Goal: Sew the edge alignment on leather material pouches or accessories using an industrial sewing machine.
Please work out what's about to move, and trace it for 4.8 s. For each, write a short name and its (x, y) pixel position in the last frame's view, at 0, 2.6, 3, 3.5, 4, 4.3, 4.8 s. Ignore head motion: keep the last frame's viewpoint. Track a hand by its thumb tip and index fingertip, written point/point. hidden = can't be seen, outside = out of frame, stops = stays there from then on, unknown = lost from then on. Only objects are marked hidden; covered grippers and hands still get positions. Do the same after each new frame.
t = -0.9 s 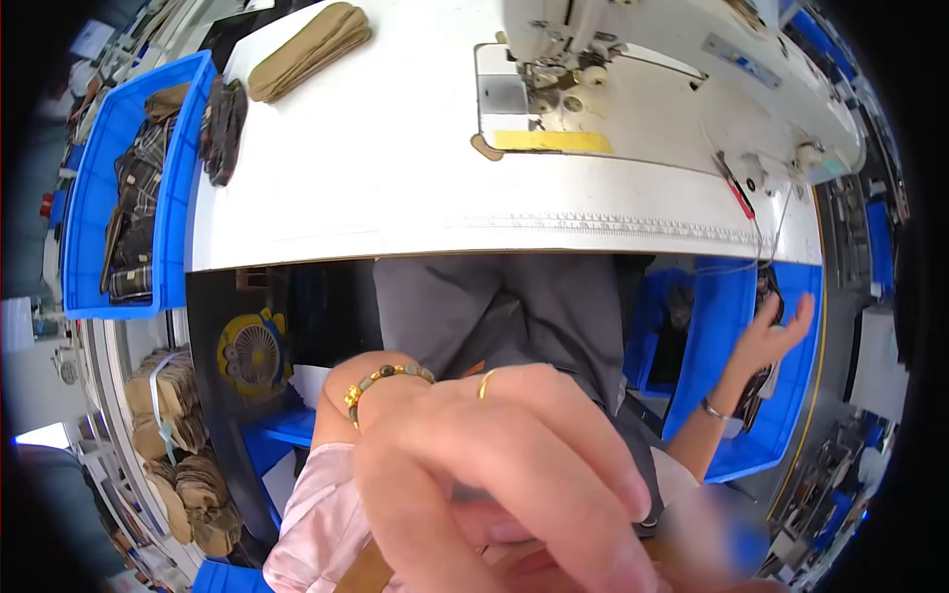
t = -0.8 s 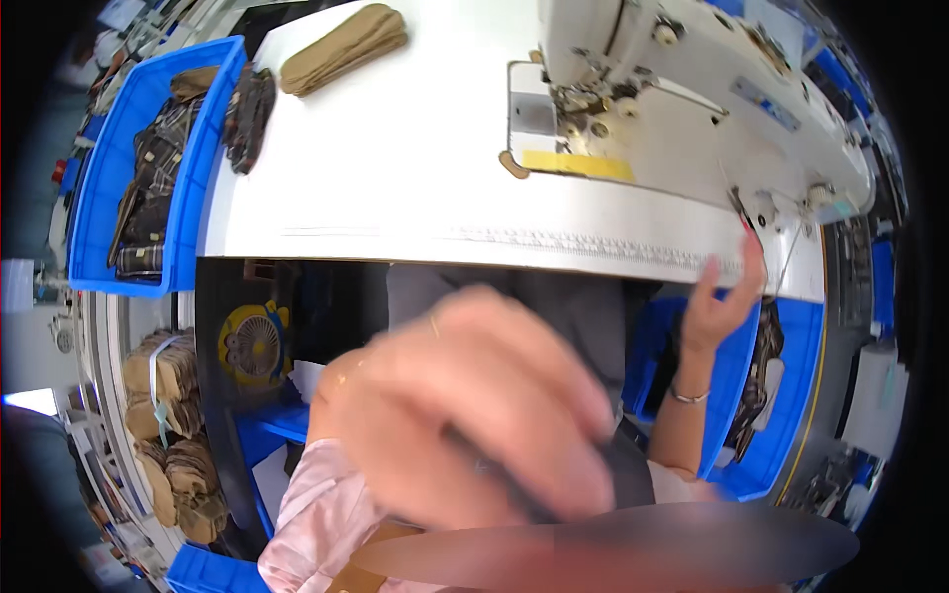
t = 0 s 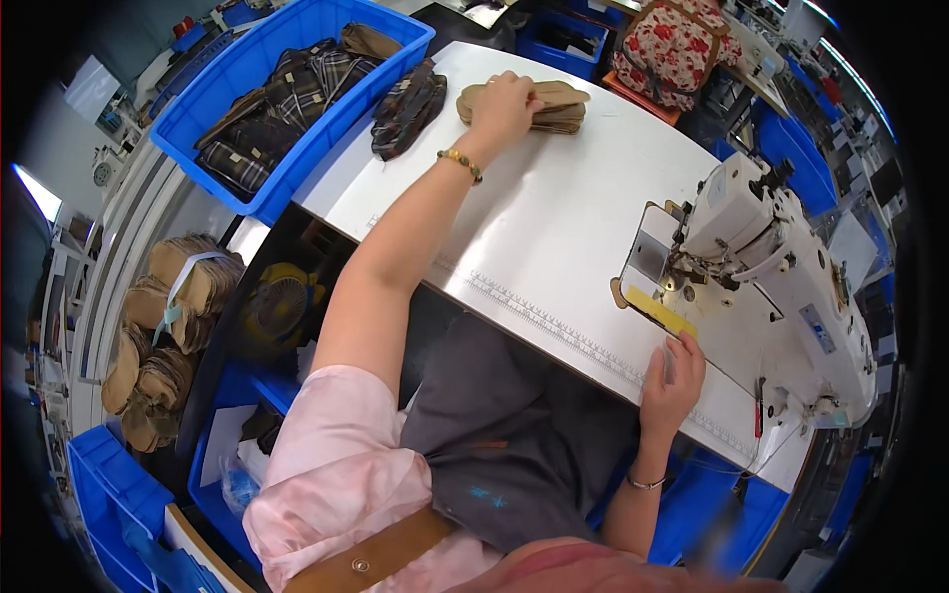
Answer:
tan oval fabric panel: (534, 98) (579, 270) (579, 270) (579, 270) hidden hidden hidden
dark plaid zippered pouch body: (415, 108) (527, 430) (524, 436) (522, 417) (564, 276) (583, 269) (582, 268)
left hand: (537, 111)/(530, 107) (537, 403)/(527, 401) (536, 409)/(523, 416) (540, 398)/(529, 387) (636, 273)/(624, 269) (635, 264)/(628, 266) (637, 262)/(629, 267)
right hand: (658, 354)/(670, 340) (552, 427)/(556, 428) (535, 435)/(546, 438) (548, 397)/(541, 403) (613, 322)/(619, 299) (618, 322)/(632, 309) (630, 314)/(635, 317)

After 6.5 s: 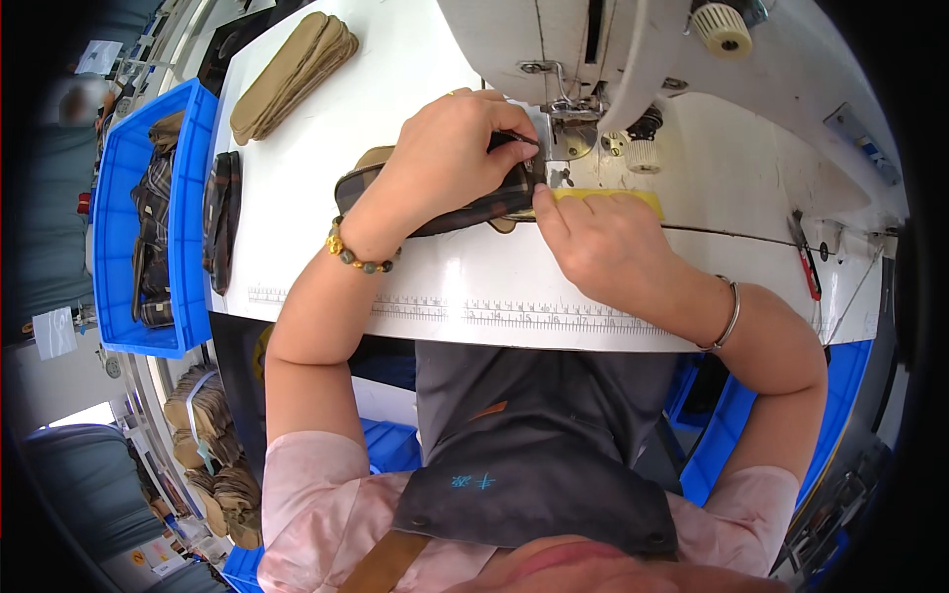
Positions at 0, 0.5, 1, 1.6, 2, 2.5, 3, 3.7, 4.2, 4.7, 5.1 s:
tan oval fabric panel: (383, 157) (380, 158) (395, 134) (396, 124) (394, 127) (391, 124) (384, 136) (383, 145) (408, 236) (423, 252) (421, 248)
dark plaid zippered pouch body: (452, 200) (451, 201) (464, 171) (464, 164) (457, 152) (457, 149) (455, 155) (466, 161) (476, 211) stops
left hand: (518, 150)/(521, 144) (522, 146)/(516, 138) (529, 104)/(527, 90) (523, 98)/(525, 82) (521, 153)/(533, 128) (528, 149)/(538, 128) (536, 146)/(533, 125) (531, 132)/(525, 113) (527, 133)/(524, 119) (525, 132)/(512, 123) (518, 127)/(511, 119)
right hand: (561, 229)/(546, 196) (561, 231)/(546, 197) (581, 186)/(571, 164) (579, 181)/(578, 170) (583, 179)/(580, 180) (588, 176)/(594, 179) (586, 183)/(582, 178) (580, 191)/(583, 188) (583, 187)/(582, 184) (575, 188)/(583, 188) (552, 232)/(547, 209)

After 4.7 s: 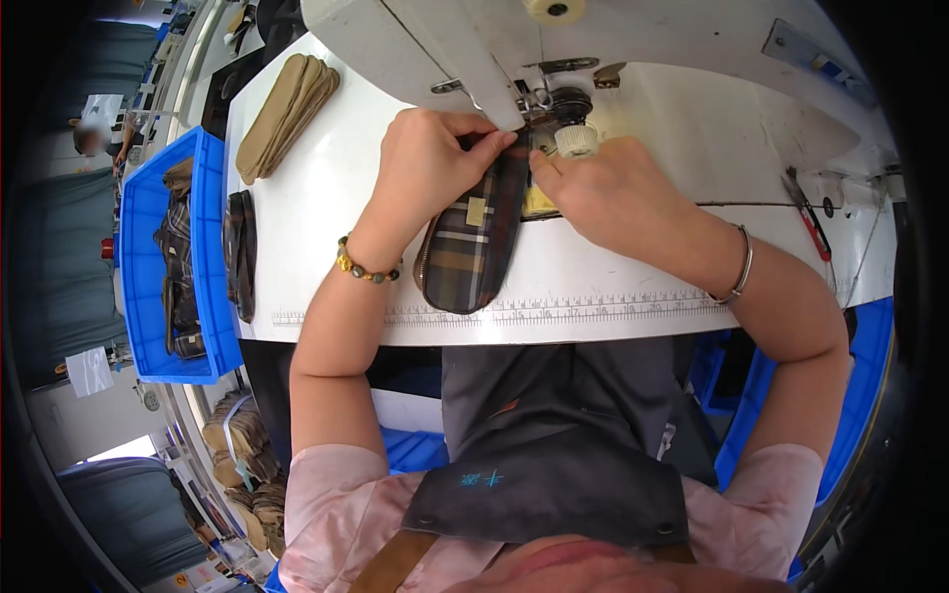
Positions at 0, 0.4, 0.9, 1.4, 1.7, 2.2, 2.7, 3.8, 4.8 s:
tan oval fabric panel: (423, 264) (421, 260) (525, 186) (529, 205) (529, 199) (454, 158) (455, 152) (452, 131) hidden
dark plaid zippered pouch body: (474, 225) (469, 222) (481, 228) (495, 235) (500, 225) (496, 180) (497, 170) (498, 148) (493, 139)
left hand: (505, 137)/(492, 130) (498, 133)/(492, 126) (508, 151)/(488, 135) (509, 188)/(524, 164) (509, 177)/(520, 153) (496, 291)/(529, 217) (507, 268)/(530, 208) (508, 227)/(529, 195) (524, 202)/(526, 184)
right hand: (559, 184)/(567, 183) (543, 229)/(534, 208) (544, 242)/(552, 230) (554, 247)/(544, 220) (552, 238)/(547, 209) (557, 297)/(559, 274) (558, 298)/(562, 272) (560, 270)/(551, 242) (558, 259)/(554, 238)

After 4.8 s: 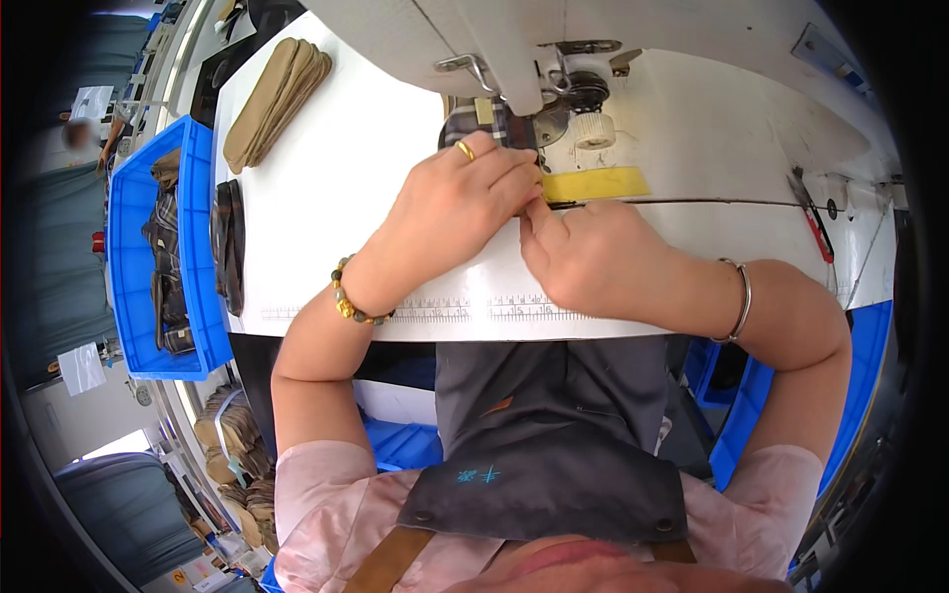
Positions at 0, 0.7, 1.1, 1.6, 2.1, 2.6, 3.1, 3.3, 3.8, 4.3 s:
tan oval fabric panel: hidden hidden (512, 160) (438, 74) (512, 162) (521, 165) hidden hidden hidden hidden
dark plaid zippered pouch body: (492, 126) (508, 125) (506, 127) (512, 122) (508, 122) (518, 130) (507, 138) stops
left hand: (524, 192)/(526, 174) (507, 153)/(498, 127) (485, 151)/(492, 117) (502, 147)/(496, 129) (483, 141)/(490, 117) (478, 147)/(500, 119) (509, 155)/(514, 126) (511, 158)/(521, 135) (499, 159)/(512, 132) (502, 163)/(509, 137)
right hand: (558, 252)/(554, 231) (547, 153)/(550, 150) (550, 142)/(542, 129) (542, 145)/(554, 135) (549, 142)/(561, 140) (550, 141)/(554, 136) (549, 151)/(555, 153) (562, 172)/(569, 171) (564, 204)/(552, 176) (560, 201)/(545, 174)

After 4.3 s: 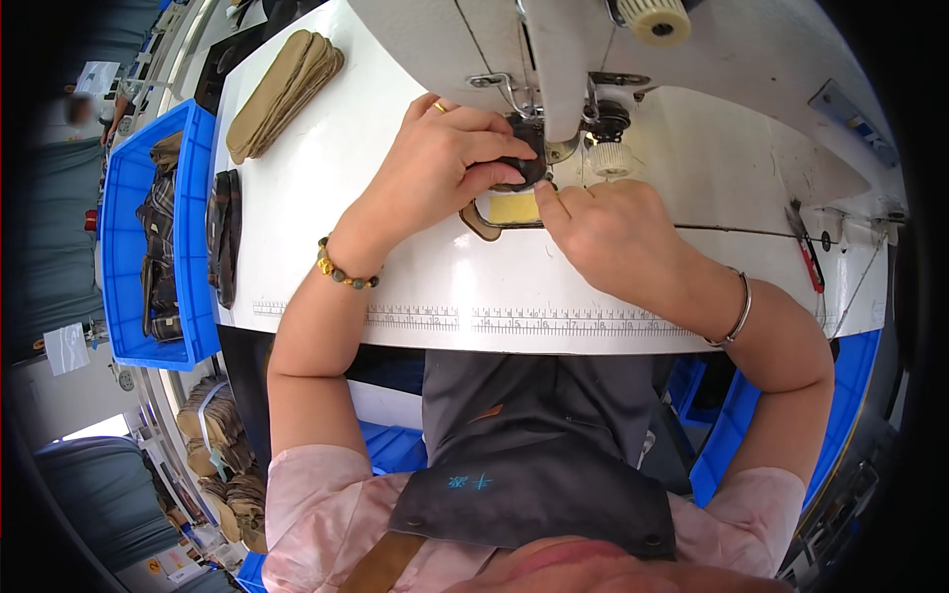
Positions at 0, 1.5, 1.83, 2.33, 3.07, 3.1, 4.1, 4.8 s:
dark plaid zippered pouch body: (515, 151) (500, 143) (504, 142) (500, 141) (497, 137) (496, 138) (496, 139) (489, 136)
left hand: (507, 175)/(517, 149) (519, 144)/(519, 126) (520, 144)/(519, 129) (526, 140)/(523, 131) (516, 147)/(522, 127) (518, 145)/(523, 124) (516, 140)/(518, 123) (508, 136)/(512, 119)
right hand: (562, 217)/(549, 190) (575, 184)/(548, 152) (575, 189)/(554, 165) (571, 171)/(571, 164) (572, 175)/(568, 171) (571, 175)/(568, 171) (572, 181)/(569, 177) (568, 195)/(571, 191)

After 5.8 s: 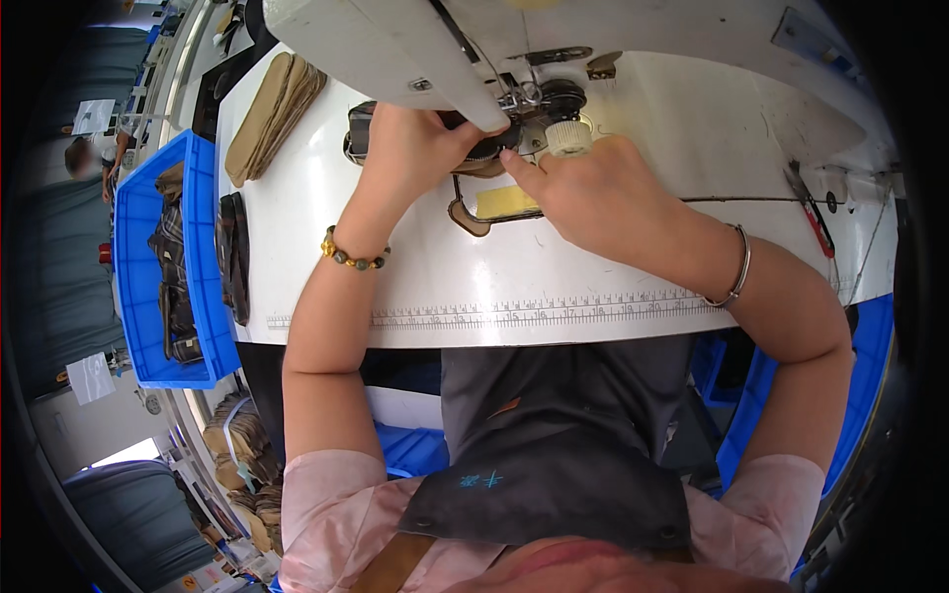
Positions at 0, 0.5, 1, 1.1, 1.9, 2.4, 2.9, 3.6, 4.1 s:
tan oval fabric panel: hidden hidden hidden hidden (483, 163) (497, 155) (449, 175) stops
dark plaid zippered pouch body: (448, 136) (438, 142) (435, 145) (438, 143) (460, 150) (462, 149) (430, 178) (439, 174) (437, 175)
left hand: (493, 124)/(484, 103) (497, 128)/(488, 116) (493, 128)/(481, 123) (494, 128)/(483, 123) (460, 130)/(468, 115) (459, 147)/(477, 127) outside unknown
right hand: (546, 185)/(524, 158) (548, 192)/(529, 168) (551, 187)/(542, 174) (555, 185)/(549, 176) (547, 171)/(519, 155) (535, 206)/(532, 199) (527, 210)/(523, 203) (533, 211)/(518, 200) (529, 195)/(534, 191)

